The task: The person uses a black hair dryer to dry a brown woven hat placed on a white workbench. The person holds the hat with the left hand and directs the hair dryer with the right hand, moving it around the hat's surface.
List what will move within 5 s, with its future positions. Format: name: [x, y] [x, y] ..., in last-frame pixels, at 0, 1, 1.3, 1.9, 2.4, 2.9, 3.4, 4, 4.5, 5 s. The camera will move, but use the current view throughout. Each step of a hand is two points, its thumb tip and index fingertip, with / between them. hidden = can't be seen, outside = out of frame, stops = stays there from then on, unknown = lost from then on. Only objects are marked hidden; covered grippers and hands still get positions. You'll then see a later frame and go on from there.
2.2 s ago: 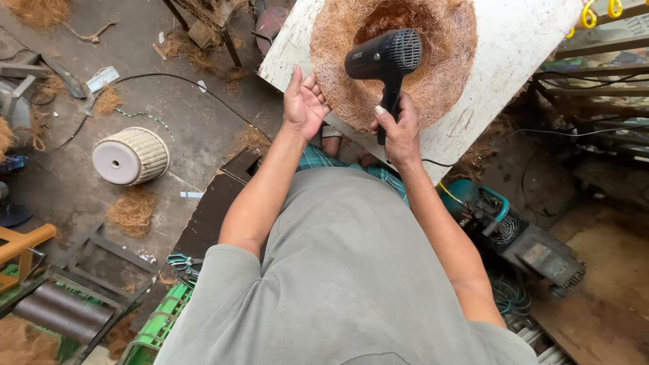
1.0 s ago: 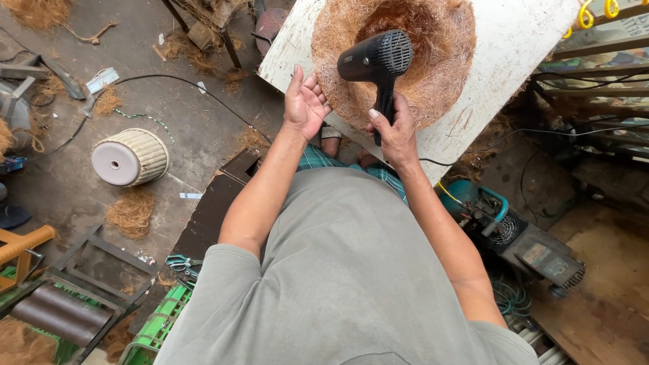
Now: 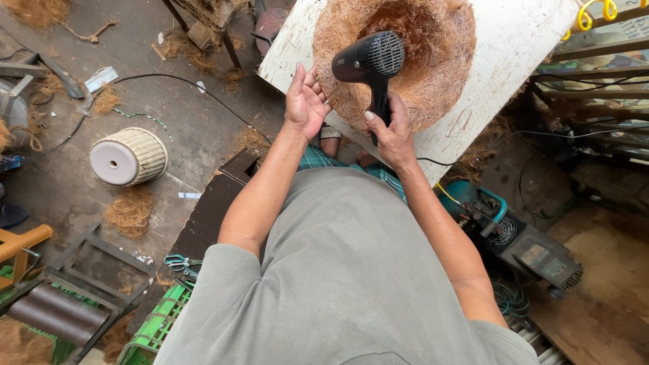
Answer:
black hair dryer: [372, 61] [369, 63] [367, 63] [364, 63] [362, 64] [371, 67] [373, 64] [364, 79] [382, 69] [354, 78]
right hand: [367, 112]/[374, 95] [365, 114]/[373, 91] [364, 114]/[371, 96] [364, 115]/[370, 96] [363, 117]/[369, 99] [368, 117]/[377, 95] [369, 115]/[376, 98] [369, 127]/[376, 105] [377, 120]/[386, 101] [361, 127]/[367, 102]

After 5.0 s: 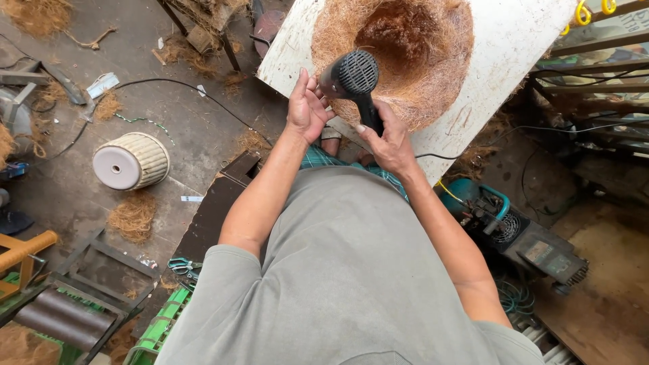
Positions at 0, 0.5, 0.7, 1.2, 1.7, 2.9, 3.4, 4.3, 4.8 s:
black hair dryer: [352, 78] [352, 74] [357, 76] [396, 67] [400, 67] [404, 70] [396, 67] stops
brown woven fiber hat: [391, 48] [394, 48] [394, 47] [390, 47] [390, 49] [379, 50] stops
left hand: [302, 70]/[330, 71] [306, 70]/[331, 72] [303, 70]/[327, 72] [302, 70]/[327, 72] [313, 73]/[328, 75] [291, 68]/[317, 68] [283, 73]/[311, 66] [292, 74]/[322, 78] [294, 76]/[322, 80]
right hand: [360, 126]/[365, 102] [358, 121]/[364, 99] [361, 121]/[368, 100] [392, 115]/[398, 99] [394, 114]/[399, 101] [397, 112]/[402, 103] [393, 111]/[396, 102] stops

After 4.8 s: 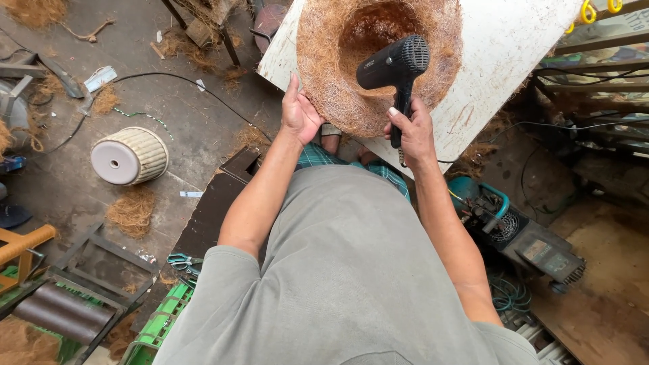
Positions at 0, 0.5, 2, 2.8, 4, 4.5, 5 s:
left hand: [294, 72]/[323, 76] [295, 73]/[324, 75] [298, 80]/[326, 82] [302, 95]/[328, 92] [301, 93]/[327, 89] [302, 94]/[328, 86] [302, 90]/[329, 83]
right hand: [391, 110]/[396, 98] [389, 110]/[395, 98] [395, 107]/[397, 94] [405, 104]/[406, 96] [404, 108]/[404, 99] [396, 119]/[395, 104] [398, 119]/[398, 105]

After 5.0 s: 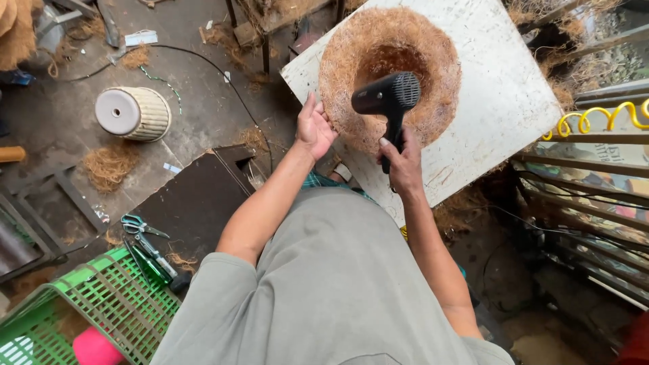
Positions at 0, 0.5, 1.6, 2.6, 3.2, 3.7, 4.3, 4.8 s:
black hair dryer: [389, 96] [375, 98] [367, 99] [374, 94] [365, 100] [379, 92] [403, 91] [396, 95]
right hand: [381, 139]/[385, 129] [371, 141]/[375, 131] [366, 143]/[371, 128] [368, 138]/[372, 128] [366, 143]/[370, 127] [373, 137]/[377, 127] [392, 130]/[396, 126] [386, 135]/[391, 128]

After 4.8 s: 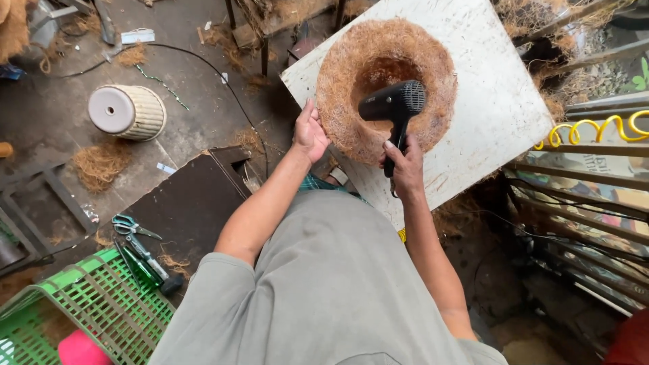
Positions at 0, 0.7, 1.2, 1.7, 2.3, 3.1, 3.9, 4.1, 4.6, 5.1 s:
black hair dryer: [396, 102] [366, 109] [377, 115] [379, 126] [413, 115] [383, 94] [385, 83] [385, 82] [372, 90] [365, 97]
brown woven fiber hat: [386, 91] [387, 91] [385, 93] [383, 93] [380, 86] [375, 87] stops
left hand: [309, 96]/[330, 103] [315, 103]/[330, 107] [314, 106]/[329, 111] [314, 116]/[340, 123] [295, 89]/[321, 91] [297, 112]/[326, 117] [297, 110]/[325, 117] [296, 110]/[325, 118] [297, 105]/[326, 109] [296, 104]/[326, 109]
right hand: [385, 141]/[391, 134] [365, 151]/[368, 138] [376, 156]/[379, 143] [379, 167]/[382, 158] [401, 154]/[406, 143] [375, 129]/[379, 125] [377, 117]/[380, 113] [378, 116]/[380, 113] [367, 129]/[371, 121] [363, 138]/[366, 128]

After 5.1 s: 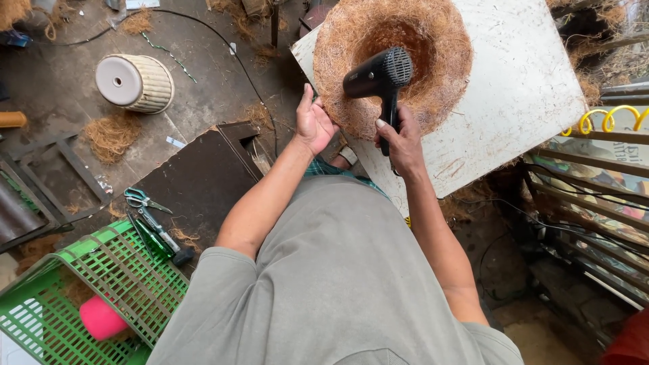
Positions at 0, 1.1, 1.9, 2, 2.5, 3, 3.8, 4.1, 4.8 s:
black hair dryer: [381, 75] [390, 80] [370, 97] [371, 97] [363, 104] [382, 96] [410, 90] [409, 91] [418, 81]
brown woven fiber hat: [392, 61] [390, 66] [391, 65] [392, 66] [392, 67] [391, 67] [390, 70] [391, 70] [413, 73]
left hand: [306, 81]/[338, 86] [312, 88]/[330, 91] [319, 89]/[336, 94] [320, 91]/[336, 94] [320, 91]/[338, 96] [322, 91]/[338, 96] [315, 94]/[335, 101] [314, 97]/[335, 102] [319, 78]/[341, 82]
right hand: [377, 120]/[381, 110] [384, 125]/[387, 113] [372, 142]/[375, 125] [373, 141]/[375, 124] [371, 146]/[375, 127] [383, 142]/[389, 124] [403, 128]/[407, 126] [403, 131]/[408, 125] [408, 121]/[412, 118]

